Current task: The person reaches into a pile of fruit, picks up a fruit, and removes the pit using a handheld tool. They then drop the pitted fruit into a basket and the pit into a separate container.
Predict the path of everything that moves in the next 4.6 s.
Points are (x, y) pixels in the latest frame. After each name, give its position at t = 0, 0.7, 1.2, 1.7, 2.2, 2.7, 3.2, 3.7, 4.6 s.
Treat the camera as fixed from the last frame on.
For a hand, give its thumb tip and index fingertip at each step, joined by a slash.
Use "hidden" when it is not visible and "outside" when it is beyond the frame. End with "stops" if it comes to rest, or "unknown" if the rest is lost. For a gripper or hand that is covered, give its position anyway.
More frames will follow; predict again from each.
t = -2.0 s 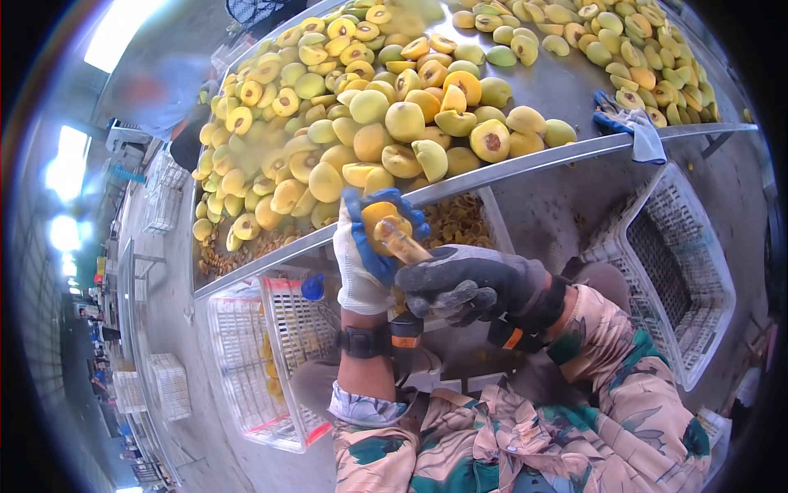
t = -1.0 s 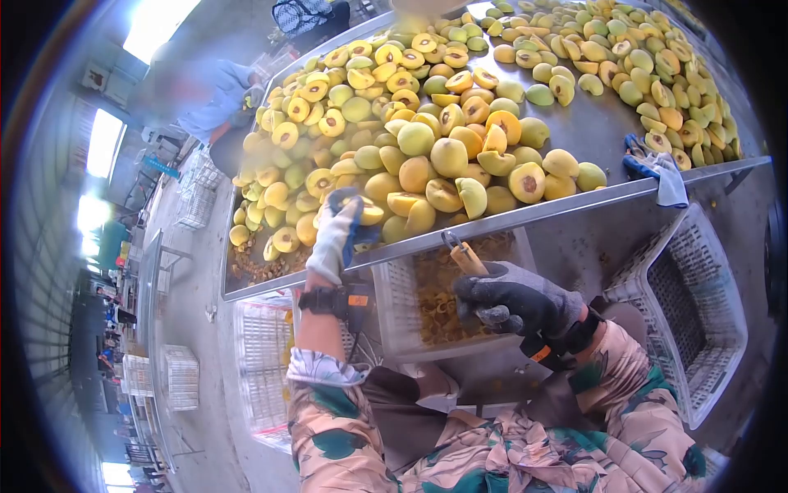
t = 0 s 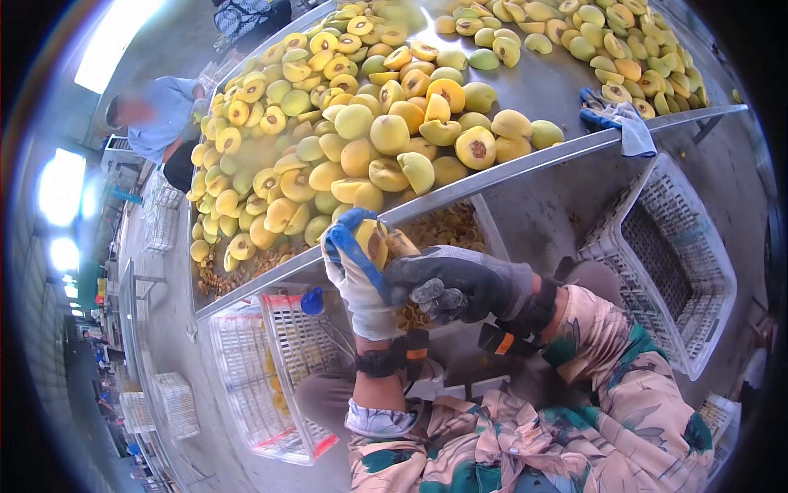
wooden-handled pitting tool: (400, 245) (401, 267) (399, 276) (392, 286) (379, 310) (454, 262) (498, 188) (425, 235) (406, 254)
yellow peach half: (373, 243) (373, 253) (379, 264) (377, 270) (353, 303) hidden hidden hidden hidden
pale yellow-green peach half: (416, 171) (416, 171) (416, 171) (416, 171) (416, 171) (416, 171) (400, 150) (367, 227) (366, 246)
left hand: (360, 228)/(362, 216) (327, 225)/(365, 219) (344, 222)/(385, 225) (340, 221)/(383, 231) (338, 258)/(366, 257) (270, 294)/(236, 275) (401, 163)/(399, 129) (397, 230)/(371, 202) (331, 241)/(345, 218)
right hand: (409, 289)/(397, 297) (391, 295)/(397, 296) (409, 324)/(391, 308) (392, 309)/(396, 329) (396, 328)/(387, 345) (457, 287)/(466, 316) (491, 215)/(490, 246) (422, 268)/(414, 277) (394, 283)/(397, 289)

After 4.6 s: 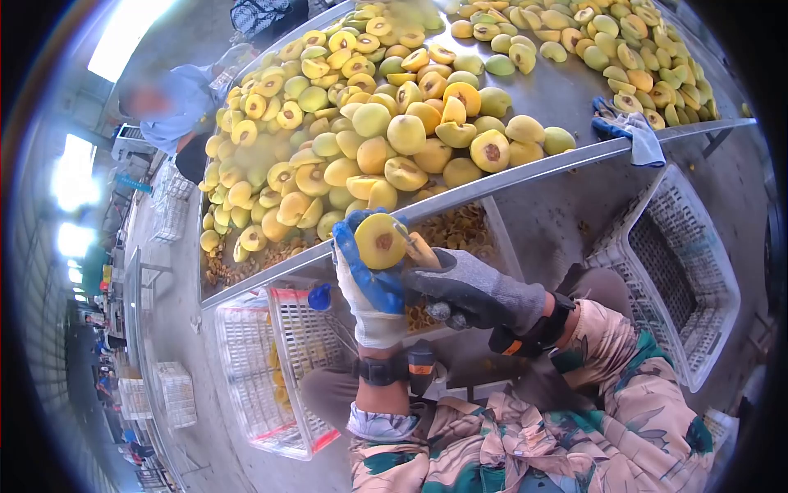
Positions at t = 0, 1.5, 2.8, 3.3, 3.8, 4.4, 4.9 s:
wooden-handled pitting tool: (420, 249) (415, 270) (407, 271) (412, 281) (416, 277) (416, 278) (409, 283)
pale yellow-green peach half: (380, 240) (389, 241) (385, 252) (400, 260) stops
left hand: (347, 234)/(361, 212) (366, 224)/(382, 222) (347, 227)/(382, 222) (376, 225)/(403, 233) (359, 221)/(403, 230) (354, 223)/(407, 226) (353, 230)/(405, 226)
right hand: (407, 277)/(408, 284) (412, 327)/(392, 311) (395, 305)/(396, 301) (410, 307)/(416, 299) (410, 313)/(410, 301) (411, 308)/(417, 294) (406, 311)/(405, 305)

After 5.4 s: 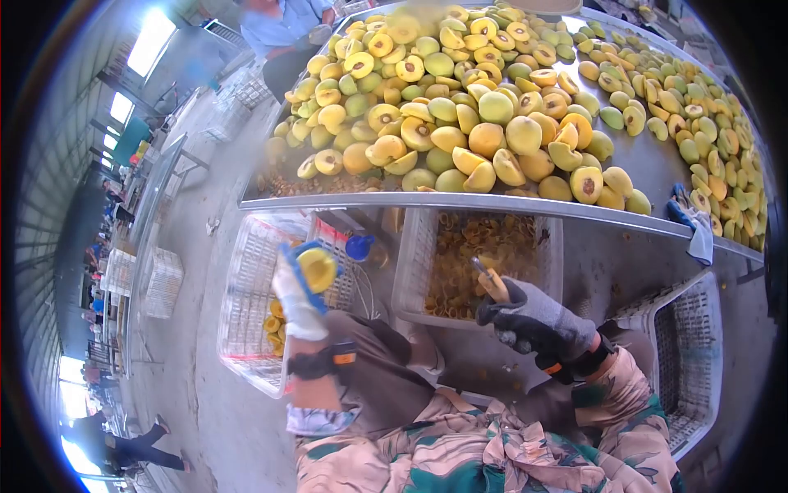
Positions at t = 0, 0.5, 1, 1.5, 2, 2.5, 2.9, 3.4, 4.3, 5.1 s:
wooden-handled pitting tool: (491, 282) (498, 261) (494, 233) (498, 229) (504, 231) (496, 243) (483, 257) (459, 276) (499, 270) (541, 228)
orange-yellow peach half: hidden hidden (409, 168) (479, 206) (481, 210) (477, 215) (477, 227) (465, 243) (239, 332) hidden
yellow peach half: (416, 133) (416, 133) (416, 133) (416, 133) (416, 133) (416, 133) (416, 133) (416, 133) (416, 133) (414, 116)
left hand: (292, 240)/(312, 240) (384, 149)/(402, 132) (392, 174)/(392, 143) (452, 190)/(476, 182) (441, 182)/(478, 178) (448, 189)/(473, 187) (444, 192)/(482, 205) (423, 202)/(461, 217) (211, 319)/(228, 311) (425, 128)/(394, 117)
right hand: (490, 316)/(481, 299) (495, 292)/(492, 284) (489, 268)/(481, 260) (486, 249)/(485, 249) (488, 250)/(494, 253) (482, 261)/(484, 262) (471, 273)/(479, 263) (457, 302)/(452, 300) (491, 297)/(492, 294) (535, 254)/(520, 246)

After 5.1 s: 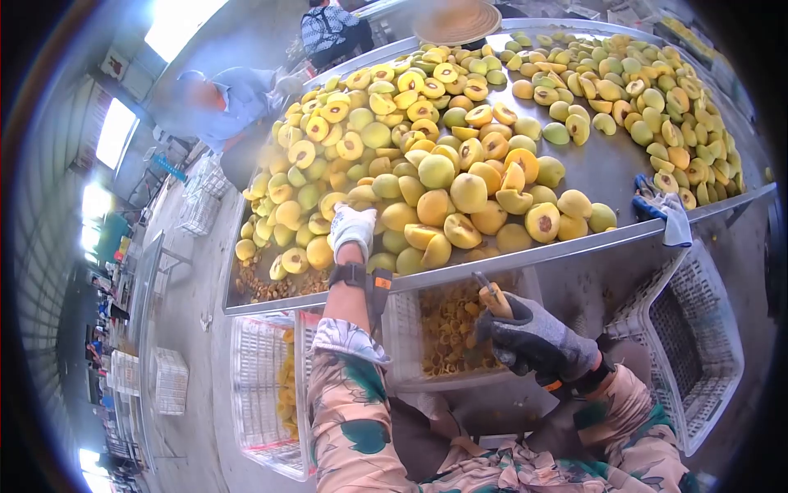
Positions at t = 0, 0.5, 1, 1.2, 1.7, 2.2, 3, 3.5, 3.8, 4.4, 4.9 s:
wooden-handled pitting tool: (494, 299) (488, 299) (461, 297) (461, 302) (466, 312) (466, 322) (464, 329) (468, 332) (471, 331) (471, 338) (487, 330)
yellow peach half: (361, 201) (362, 205) (407, 277) (425, 297) (437, 303) (442, 313) (442, 303) (453, 305) (460, 302) (463, 305) (317, 347)
left hand: (373, 211)/(342, 206) (378, 212)/(357, 201) (405, 278)/(390, 247) (439, 302)/(411, 268) (421, 288)/(425, 270) (441, 290)/(449, 284) (398, 286)/(428, 272) (412, 275)/(449, 272) (416, 278)/(447, 270) (423, 273)/(466, 272) (295, 330)/(305, 320)
right hand: (491, 329)/(479, 319) (480, 324)/(474, 322) (458, 326)/(450, 318) (456, 332)/(457, 331) (463, 340)/(463, 334) (460, 346)/(467, 337) (456, 365)/(449, 356) (462, 361)/(458, 358) (465, 368)/(461, 359) (473, 371)/(465, 378) (485, 362)/(476, 370)

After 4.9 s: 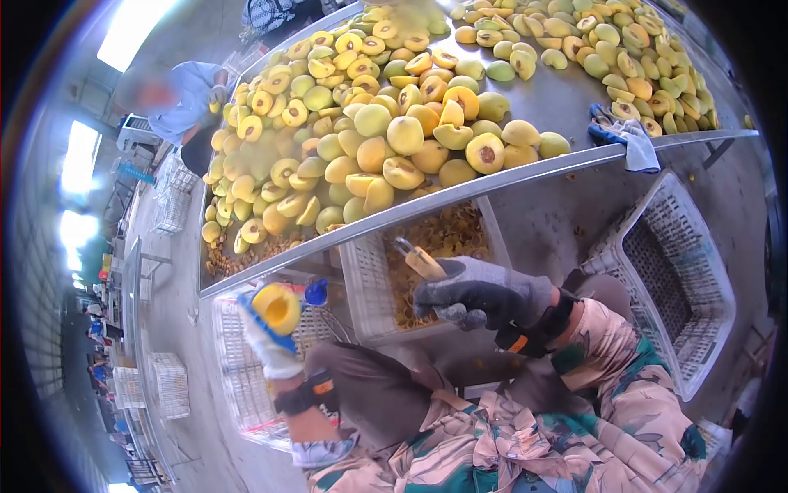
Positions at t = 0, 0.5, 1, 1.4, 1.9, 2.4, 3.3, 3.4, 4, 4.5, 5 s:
wooden-handled pitting tool: (422, 263) (453, 199) (450, 198) (425, 220) (410, 250) (409, 257) (392, 271) (387, 287) (452, 227) (472, 187) (423, 232)
yellow peach half: (403, 173) (398, 167) (392, 170) (396, 213) (393, 230) (391, 236) (372, 248) (365, 251) (254, 370) hidden hidden
round pale yellow peach half: (404, 134) (404, 134) (404, 134) (404, 134) (404, 134) (404, 134) (404, 134) (404, 134) (404, 134) (388, 142) (389, 219)
left hand: (252, 293)/(263, 284) (403, 170)/(371, 165) (402, 182)/(374, 160) (383, 208)/(384, 190) (351, 215)/(381, 201) (344, 211)/(388, 204) (351, 212)/(397, 212) (353, 222)/(388, 217) (325, 199)/(300, 180) (386, 136)/(383, 118) (388, 206)/(381, 189)
right hand: (423, 296)/(418, 307) (454, 241)/(441, 245) (439, 219)/(432, 230) (412, 250)/(411, 245) (395, 272)/(407, 264) (401, 283)/(404, 282) (401, 294)/(399, 316) (396, 311)/(396, 324) (456, 261)/(448, 274) (464, 212)/(457, 232) (411, 258)/(411, 260)

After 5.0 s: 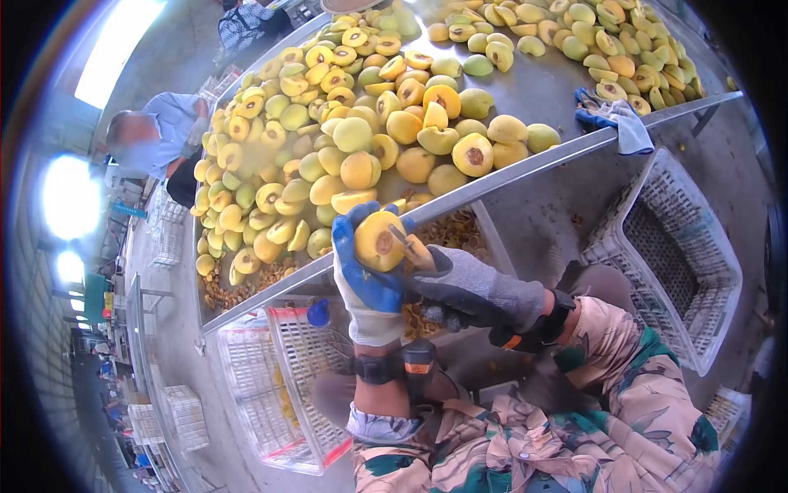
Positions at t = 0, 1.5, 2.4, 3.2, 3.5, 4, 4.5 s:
wooden-handled pitting tool: (416, 251) (415, 273) (396, 289) (426, 284) (431, 243) (428, 225) (416, 207)
round pale yellow peach half: (379, 240) (391, 249) (388, 265) hidden hidden hidden hidden
yellow peach half: (353, 200) (353, 200) (353, 200) (353, 200) (359, 197) (365, 203) (377, 242)
left hand: (376, 228)/(367, 210) (344, 226)/(384, 217) (342, 234)/(392, 231) (242, 331)/(232, 336) (352, 194)/(323, 188) (372, 212)/(343, 186) (349, 238)/(352, 209)
right hand: (407, 281)/(408, 281) (407, 302)/(404, 307) (398, 312)/(399, 330) (441, 332)/(427, 319) (433, 280)/(426, 279) (420, 243)/(411, 254) (404, 221)/(394, 226)

